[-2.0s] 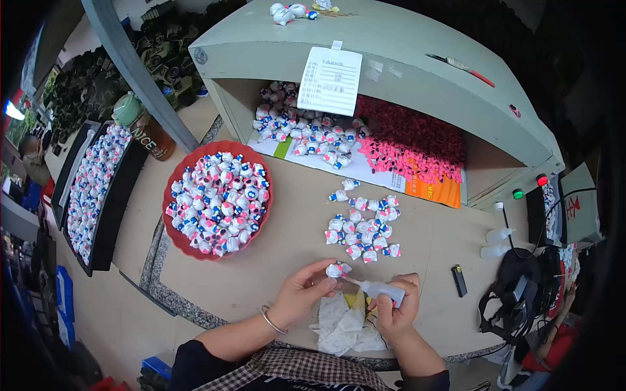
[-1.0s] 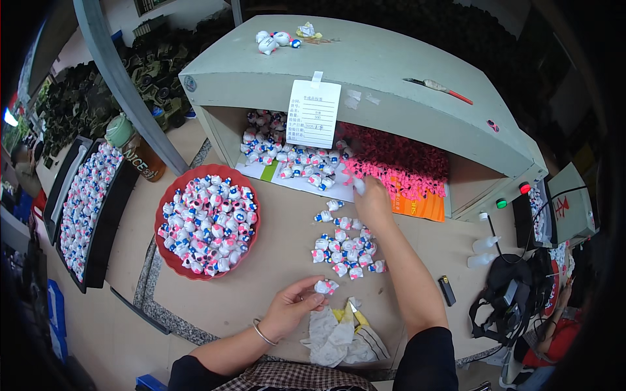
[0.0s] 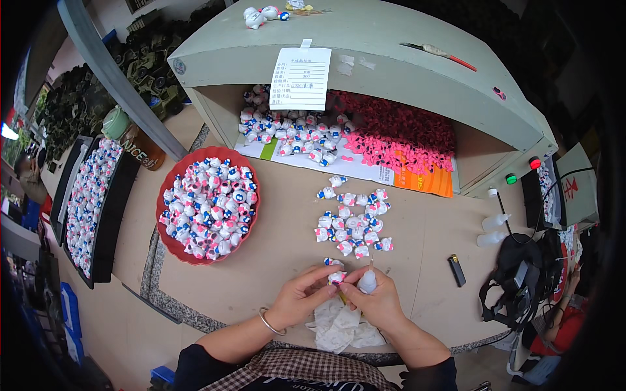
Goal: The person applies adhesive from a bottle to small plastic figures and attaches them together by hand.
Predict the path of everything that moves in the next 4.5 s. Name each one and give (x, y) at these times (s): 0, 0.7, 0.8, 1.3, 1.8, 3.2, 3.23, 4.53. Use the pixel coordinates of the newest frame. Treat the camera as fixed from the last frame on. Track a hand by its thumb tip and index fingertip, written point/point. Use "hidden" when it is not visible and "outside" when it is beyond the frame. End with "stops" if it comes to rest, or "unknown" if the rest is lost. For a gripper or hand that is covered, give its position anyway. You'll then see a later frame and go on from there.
clear glue bottle: (368, 281) (364, 285) (366, 285) (385, 265) (396, 255) (382, 285) stops
white, pink and blue cat figure: (321, 234) (321, 234) (321, 234) (321, 234) (317, 235) (326, 268) stops
left hand: (330, 288)/(337, 267) (328, 283)/(337, 265) (333, 286)/(343, 268) (264, 234)/(266, 215) (321, 241)/(316, 228) (320, 276)/(326, 258) stops
right hand: (343, 285)/(346, 283) (340, 286)/(345, 276) (343, 286)/(348, 277) (368, 271)/(379, 251) (388, 262)/(393, 243) (379, 287)/(385, 278) (379, 287)/(385, 278) (370, 290)/(382, 281)

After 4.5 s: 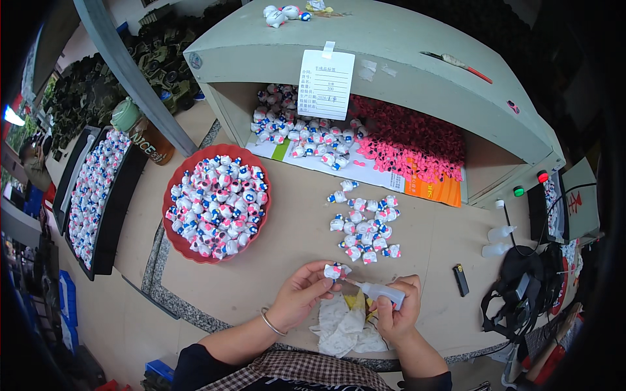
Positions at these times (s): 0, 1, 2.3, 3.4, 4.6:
clear glue bottle: (384, 294) (379, 296) (368, 189) (371, 282) (394, 273)
tiny pink plastic bow: hidden hidden (378, 165) (343, 282) hidden
left hand: (326, 280)/(332, 263) (331, 284)/(332, 265) (328, 281)/(331, 262) (333, 288)/(340, 269) (270, 242)/(275, 224)
right hand: (377, 297)/(388, 288) (371, 299)/(384, 289) (377, 189)/(372, 178) (345, 285)/(349, 279) (377, 279)/(386, 261)

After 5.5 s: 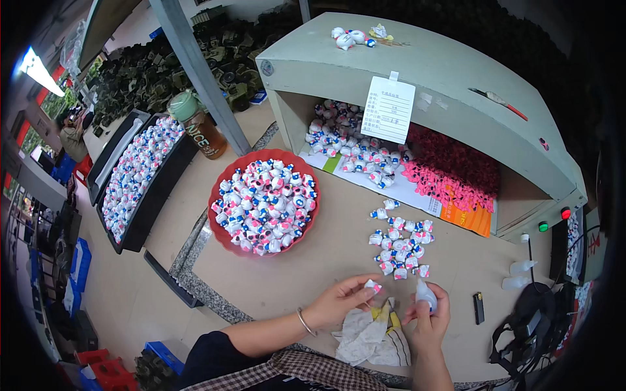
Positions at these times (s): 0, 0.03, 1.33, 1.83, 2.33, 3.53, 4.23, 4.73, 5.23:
clear glue bottle: (425, 296) (425, 296) (412, 305) (408, 306) (409, 308) (405, 308) (444, 270) (408, 195) (427, 206)
left hand: (368, 295)/(379, 282) (368, 290)/(378, 277) (357, 288)/(368, 275) (358, 288)/(370, 276) (357, 289)/(367, 274) (360, 294)/(368, 276) (358, 294)/(366, 276) (358, 291)/(365, 274) (360, 288)/(367, 271)
right hand: (423, 299)/(430, 288) (422, 299)/(427, 289) (408, 306)/(418, 299) (400, 309)/(413, 301) (402, 310)/(414, 302) (397, 310)/(410, 303) (431, 269)/(443, 260) (416, 199)/(416, 192) (435, 207)/(433, 200)

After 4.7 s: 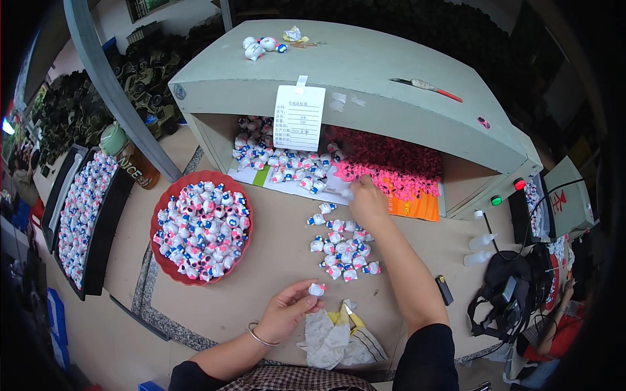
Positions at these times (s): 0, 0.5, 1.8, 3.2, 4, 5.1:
clear glue bottle: (347, 194) (369, 202) (350, 299) (389, 282) (371, 304) (368, 304)
white, pink and blue cat figure: (334, 273) (334, 273) (334, 273) (335, 271) (315, 290) (315, 288)
left hand: (312, 299)/(316, 281) (313, 297)/(317, 278) (316, 300)/(324, 284) (334, 275)/(334, 260) (311, 297)/(319, 280) (309, 296)/(315, 280)
right hand: (357, 197)/(356, 189) (377, 202)/(373, 196) (328, 300)/(331, 292) (381, 285)/(388, 265) (371, 310)/(375, 296) (366, 306)/(372, 296)

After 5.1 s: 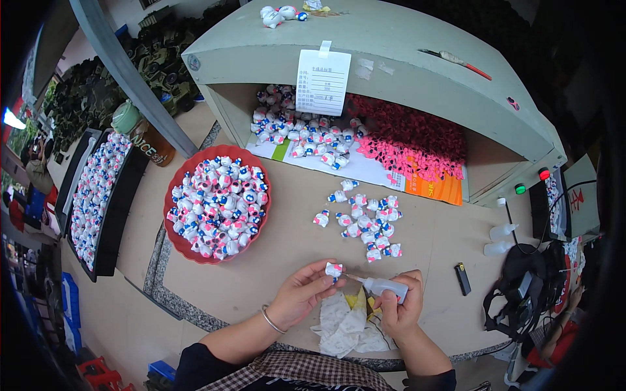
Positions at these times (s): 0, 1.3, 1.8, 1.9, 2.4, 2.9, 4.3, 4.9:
clear glue bottle: (387, 289) (385, 291) (381, 293) (380, 293) (400, 287) (399, 186) (380, 291) (375, 291)
white, pink and blue cat figure: (334, 270) (336, 272) (338, 273) (336, 272) (338, 272) (335, 271) (345, 281) (344, 283)
left hand: (327, 278)/(333, 261) (331, 282)/(335, 262) (333, 285)/(336, 264) (332, 284)/(335, 263) (335, 283)/(337, 262) (330, 281)/(333, 262) (339, 293)/(343, 271) (335, 290)/(345, 273)
right hand: (385, 291)/(392, 281) (381, 294)/(390, 286) (375, 296)/(385, 286) (373, 297)/(385, 287) (391, 291)/(400, 280) (399, 190)/(399, 181) (353, 290)/(358, 288) (350, 291)/(351, 280)

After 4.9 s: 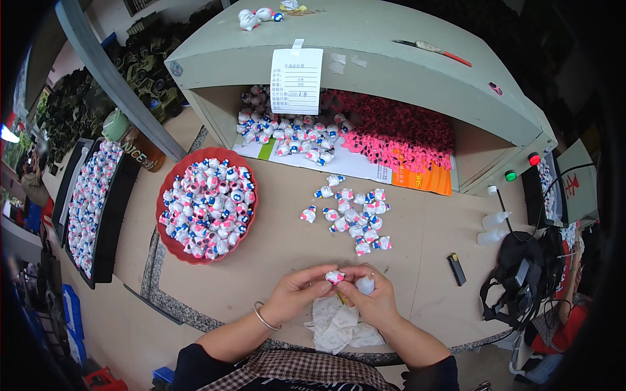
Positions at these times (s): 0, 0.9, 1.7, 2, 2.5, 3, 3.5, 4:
clear glue bottle: (366, 284) (384, 268) (366, 280) (386, 273) (380, 280) (381, 282) (381, 283) (376, 284)
white, pink and blue cat figure: (335, 278) (225, 210) hidden hidden hidden hidden hidden hidden
white, pink and blue cat figure: (308, 214) (308, 214) (340, 275) (335, 269) (329, 265) stops
left hand: (326, 285)/(335, 267) (238, 229)/(242, 212) (338, 288)/(348, 265) (328, 276)/(336, 259) (320, 273)/(327, 254) stops
right hand: (341, 285)/(341, 274) (366, 270)/(373, 253) (345, 290)/(354, 265) (377, 278)/(383, 262) (377, 284)/(385, 272) (376, 285)/(385, 275) (376, 285)/(385, 275) (368, 288)/(380, 277)

